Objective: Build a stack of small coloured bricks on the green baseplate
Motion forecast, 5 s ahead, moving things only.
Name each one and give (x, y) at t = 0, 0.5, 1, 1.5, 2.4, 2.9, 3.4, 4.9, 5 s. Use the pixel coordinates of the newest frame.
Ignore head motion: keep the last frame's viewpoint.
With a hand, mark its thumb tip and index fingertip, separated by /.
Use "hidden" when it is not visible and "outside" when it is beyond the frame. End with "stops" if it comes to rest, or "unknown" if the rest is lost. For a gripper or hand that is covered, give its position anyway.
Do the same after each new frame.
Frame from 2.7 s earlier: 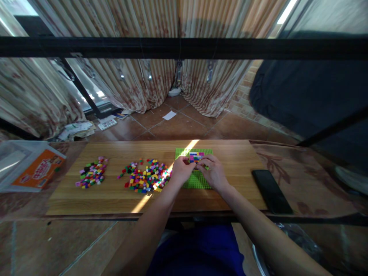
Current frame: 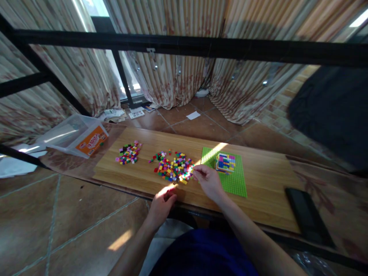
small yellow brick: (191, 172) (209, 178) (210, 181) (182, 192) hidden hidden hidden hidden hidden
left hand: (177, 196)/(177, 190) (210, 182)/(210, 181) (209, 183)/(209, 186) (183, 193)/(182, 195) (178, 185)/(177, 183) stops
right hand: (194, 171)/(191, 171) (213, 181)/(211, 177) (213, 184)/(210, 182) (202, 175)/(198, 176) (226, 178)/(222, 176) (230, 167)/(226, 169) (228, 165)/(227, 171) (224, 176)/(221, 178) (226, 176)/(223, 178)

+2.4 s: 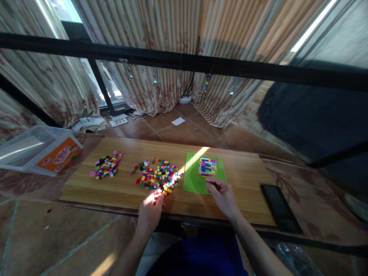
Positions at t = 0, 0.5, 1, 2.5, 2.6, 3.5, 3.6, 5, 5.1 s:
right hand: (208, 183)/(205, 181) (212, 172)/(208, 173) (210, 170)/(209, 176) (208, 180)/(205, 183) (209, 180)/(206, 182) (221, 172)/(219, 171) (220, 172)/(218, 171) (212, 167)/(204, 165) (212, 167)/(204, 163)

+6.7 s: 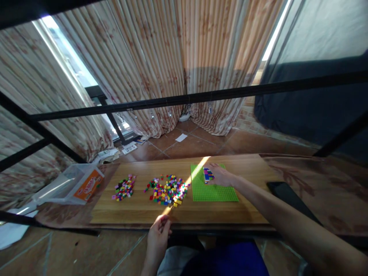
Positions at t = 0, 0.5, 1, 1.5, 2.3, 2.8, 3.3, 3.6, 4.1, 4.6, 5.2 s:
green baseplate with brick stack: (212, 182) (206, 187) (189, 187) (180, 178) (206, 184) stops
large pile of coloured bricks: (168, 190) (167, 193) (160, 190) (156, 189) (156, 187) stops
left hand: (172, 220)/(169, 218) (160, 209)/(146, 195) (169, 204)/(153, 189) (165, 199)/(150, 188) (162, 197)/(150, 187) (162, 197)/(149, 187) (162, 197)/(148, 186) (161, 196)/(149, 185) (162, 196)/(149, 184) (161, 195)/(150, 186) (173, 186)/(168, 177)
right hand: (207, 184)/(203, 170) (202, 188)/(197, 173) (186, 189)/(180, 175) (175, 182)/(167, 173) (205, 186)/(199, 171) (176, 193)/(169, 182) (191, 206)/(183, 195) (224, 206)/(218, 204) (223, 206)/(219, 202) (224, 204)/(219, 202) (228, 177)/(224, 177)

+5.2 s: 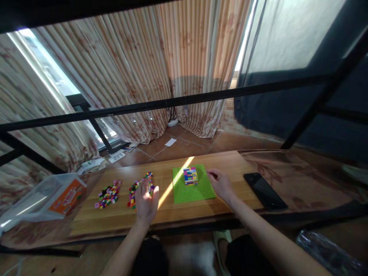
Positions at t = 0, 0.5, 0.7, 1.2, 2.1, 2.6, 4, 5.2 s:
left hand: (156, 187)/(151, 179) (184, 171)/(184, 169) (184, 173)/(184, 170) (179, 177)/(182, 176) (179, 177)/(183, 176) (146, 174)/(146, 172) (148, 182)/(153, 177) (172, 170)/(173, 169)
right hand: (208, 173)/(204, 173) (191, 165)/(190, 167) (189, 168)/(189, 168) (182, 175)/(182, 175) (181, 175)/(180, 175) (192, 166)/(193, 167) (186, 169)/(187, 169) (178, 172)/(175, 168)

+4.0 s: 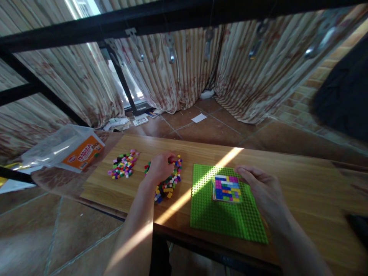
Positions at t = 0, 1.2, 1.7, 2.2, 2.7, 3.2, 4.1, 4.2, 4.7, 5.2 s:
small blue brick: hidden (219, 167) (222, 170) (248, 164) (241, 165) (230, 169) (216, 175) stops
left hand: (170, 165)/(176, 159) (217, 167)/(218, 164) (226, 175)/(223, 170) (209, 162)/(212, 160) (206, 162)/(205, 168) (215, 168)/(213, 173) (220, 169)/(215, 177) (221, 170)/(215, 178) (220, 173)/(216, 177) (192, 147)/(211, 153)
right hand: (237, 169)/(236, 169) (229, 174)/(224, 166) (222, 180)/(218, 177) (249, 167)/(245, 160) (244, 165)/(235, 161) (231, 172)/(225, 169) (217, 177)/(213, 176) (217, 177)/(213, 176) (217, 178)/(213, 176) (237, 168)/(230, 164)

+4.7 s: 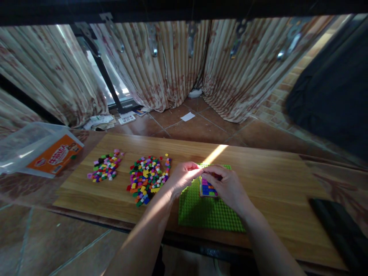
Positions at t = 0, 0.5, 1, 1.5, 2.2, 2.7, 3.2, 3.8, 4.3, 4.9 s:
small red brick: hidden (192, 168) (196, 172) (195, 195) (195, 195) (192, 189) hidden hidden hidden hidden
small yellow brick: hidden (194, 163) (199, 166) (197, 168) (211, 163) (209, 170) (207, 170) stops
left hand: (206, 170)/(202, 174) (179, 145)/(197, 151) (181, 147)/(206, 152) (185, 150)/(210, 155) (189, 153)/(201, 157) (193, 196)/(192, 192) (194, 194)/(194, 194) (199, 195)/(199, 195) stops
right hand: (203, 175)/(200, 174) (221, 164)/(215, 161) (203, 171)/(198, 167) (201, 171)/(198, 171) (213, 166)/(211, 165) (213, 169)/(206, 169) (210, 171)/(203, 161) stops

